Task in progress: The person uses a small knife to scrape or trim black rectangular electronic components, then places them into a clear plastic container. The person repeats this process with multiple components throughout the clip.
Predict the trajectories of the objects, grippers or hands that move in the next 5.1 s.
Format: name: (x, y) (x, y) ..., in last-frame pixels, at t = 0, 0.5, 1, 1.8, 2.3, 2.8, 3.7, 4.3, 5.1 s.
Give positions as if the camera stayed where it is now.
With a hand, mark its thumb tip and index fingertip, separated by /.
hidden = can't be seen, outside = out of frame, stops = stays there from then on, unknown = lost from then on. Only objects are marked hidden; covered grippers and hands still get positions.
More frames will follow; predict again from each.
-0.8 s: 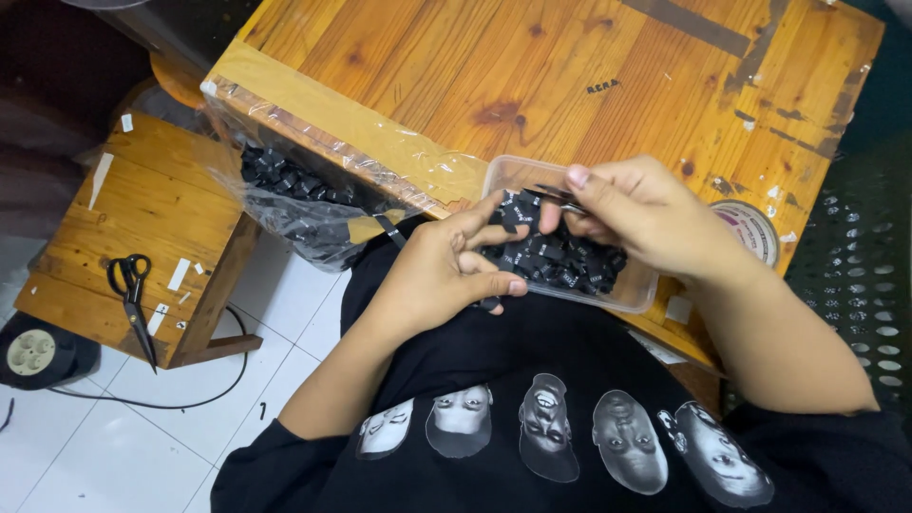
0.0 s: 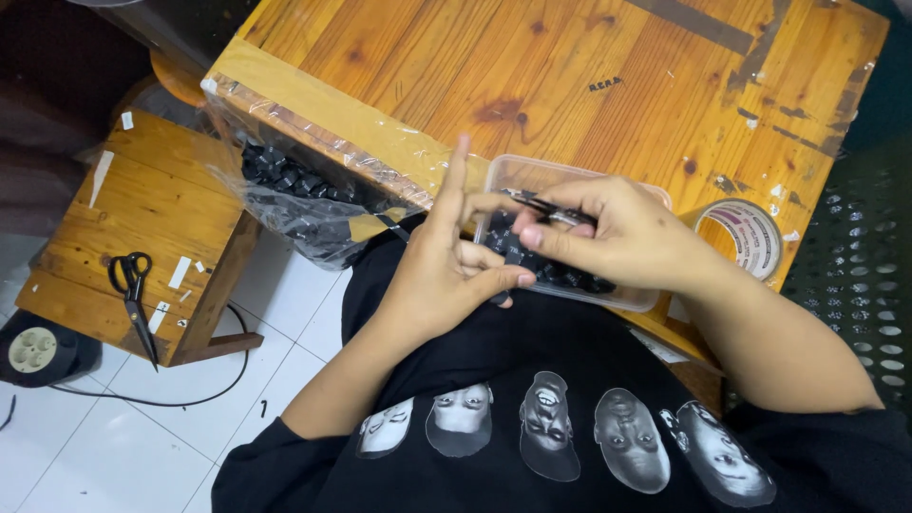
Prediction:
small black thread snips: (550, 209) (583, 196) (605, 190) (553, 228) (551, 232) (544, 231) (552, 198) (567, 204) (571, 166)
black size-label ribbon: (499, 295) (534, 250) (538, 255) (518, 239) (526, 245) (525, 248) (513, 268) (515, 234) (534, 251)
left hand: (529, 279)/(453, 138) (529, 265)/(499, 162) (542, 296)/(549, 245) (535, 276)/(528, 193) (537, 278)/(532, 203) (533, 277)/(535, 211) (525, 283)/(492, 168) (526, 258)/(500, 175) (540, 276)/(543, 219)
right hand: (523, 240)/(517, 236) (533, 240)/(534, 238) (550, 219)/(547, 217) (563, 220)/(560, 260) (562, 224)/(546, 265) (555, 226)/(538, 261) (566, 184)/(553, 227) (528, 238)/(529, 231) (569, 185)/(539, 180)

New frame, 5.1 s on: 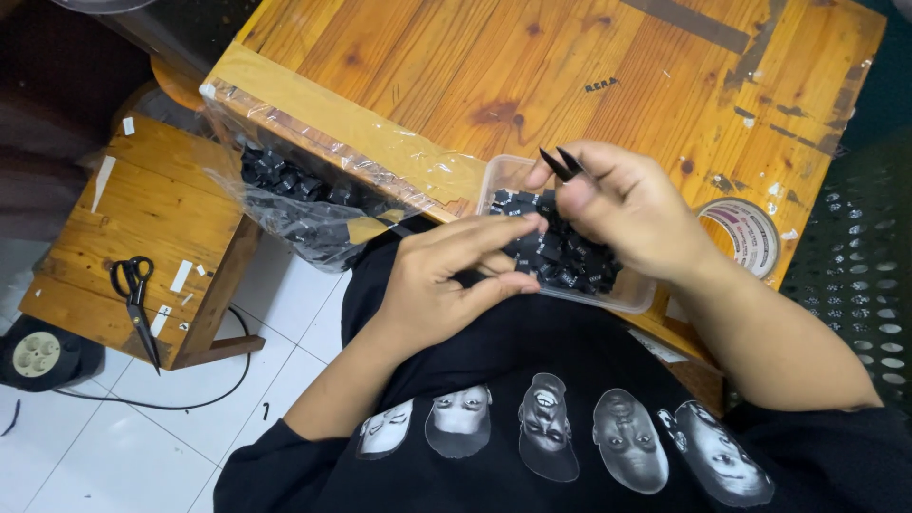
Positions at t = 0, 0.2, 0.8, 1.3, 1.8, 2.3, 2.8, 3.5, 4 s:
small black thread snips: (566, 168) (577, 191) (543, 225) (534, 235) stops
black size-label ribbon: (529, 252) (515, 239) (510, 235) (517, 237) stops
left hand: (535, 277)/(537, 221) (524, 270)/(516, 200) (524, 267)/(509, 188) (530, 265)/(517, 194) (528, 272)/(517, 197) (528, 272)/(523, 199) (528, 274)/(518, 199) (527, 269)/(522, 199) (526, 270)/(525, 201)
right hand: (563, 187)/(534, 182) (585, 162)/(545, 189) (544, 217)/(562, 267) (536, 224)/(564, 274) (540, 222)/(579, 268) (530, 222)/(569, 270) (535, 221)/(569, 272) (533, 219)/(570, 272) (527, 222)/(568, 272)

